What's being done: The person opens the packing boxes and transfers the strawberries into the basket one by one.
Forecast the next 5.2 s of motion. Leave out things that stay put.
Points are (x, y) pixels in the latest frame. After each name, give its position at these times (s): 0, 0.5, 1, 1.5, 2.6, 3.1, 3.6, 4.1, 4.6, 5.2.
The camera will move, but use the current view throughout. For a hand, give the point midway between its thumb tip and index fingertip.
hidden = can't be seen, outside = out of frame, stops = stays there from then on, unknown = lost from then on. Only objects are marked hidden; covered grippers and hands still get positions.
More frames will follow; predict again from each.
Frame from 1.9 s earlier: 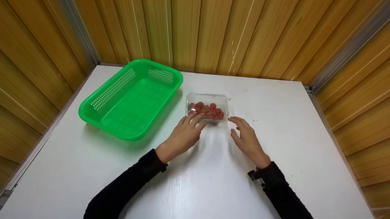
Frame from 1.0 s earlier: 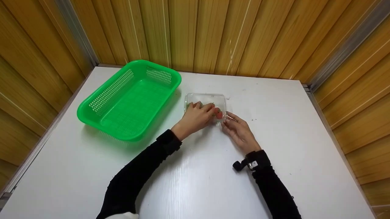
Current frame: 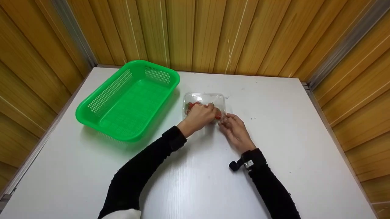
green plastic basket: (129, 100) (129, 100) (129, 100) (129, 100) (129, 100) (129, 100) (129, 100) (129, 100) (134, 101) (144, 102)
left hand: (214, 113) (210, 113) (201, 113) (201, 107) (196, 98) (188, 95) (89, 93) (85, 111) (90, 109) (101, 108)
right hand: (228, 118) (228, 118) (228, 119) (227, 120) (230, 133) (230, 134) (230, 134) (231, 134) (231, 134) (232, 131)

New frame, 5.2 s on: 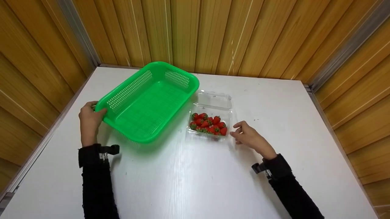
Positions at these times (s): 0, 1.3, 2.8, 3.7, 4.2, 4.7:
red strawberry: hidden (210, 124) (153, 111) (154, 116) (155, 123) (155, 123)
right hand: (234, 132) (212, 132) (154, 115) (155, 118) (167, 114) (204, 125)

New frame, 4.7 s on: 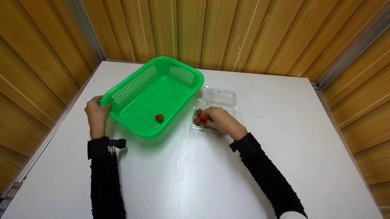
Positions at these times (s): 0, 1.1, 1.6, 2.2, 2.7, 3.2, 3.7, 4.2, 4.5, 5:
red strawberry: hidden (208, 119) (208, 119) (211, 112) (208, 110) (191, 107) (160, 114) (150, 119) (150, 120) (154, 129)
right hand: (208, 121) (214, 123) (213, 124) (212, 116) (210, 114) (192, 111) (162, 118) (152, 123) stops

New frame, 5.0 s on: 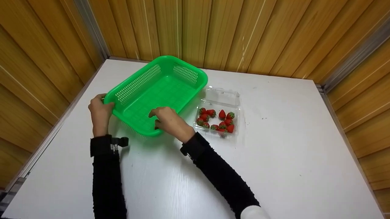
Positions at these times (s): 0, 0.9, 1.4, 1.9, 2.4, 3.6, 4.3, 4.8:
red strawberry: (222, 114) (222, 114) (220, 115) (219, 117) (218, 118) (219, 110) (212, 101) (194, 98)
right hand: (156, 122) (221, 117) (220, 118) (220, 120) (219, 121) (220, 114) (212, 106) (195, 102)

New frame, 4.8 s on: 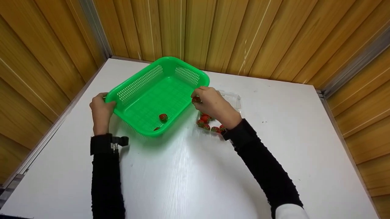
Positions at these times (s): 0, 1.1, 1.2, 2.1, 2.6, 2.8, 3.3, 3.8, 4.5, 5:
red strawberry: (196, 100) (169, 105) (169, 105) (170, 115) stops
right hand: (196, 104) (173, 110) (173, 111) (185, 105) (213, 122) (216, 127) (216, 126) (216, 130) (213, 127) (214, 125)

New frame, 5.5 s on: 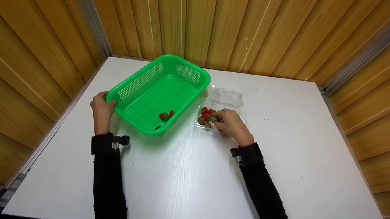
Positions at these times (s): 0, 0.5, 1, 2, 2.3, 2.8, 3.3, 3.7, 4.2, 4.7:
red strawberry: (216, 119) (219, 115) (219, 111) (213, 107) (205, 106) (175, 109) (157, 112) (155, 116) (156, 118) (146, 114)
right hand: (217, 121) (220, 118) (220, 114) (213, 111) (205, 109) (177, 112) (158, 115) (159, 120) (157, 121) (169, 114)

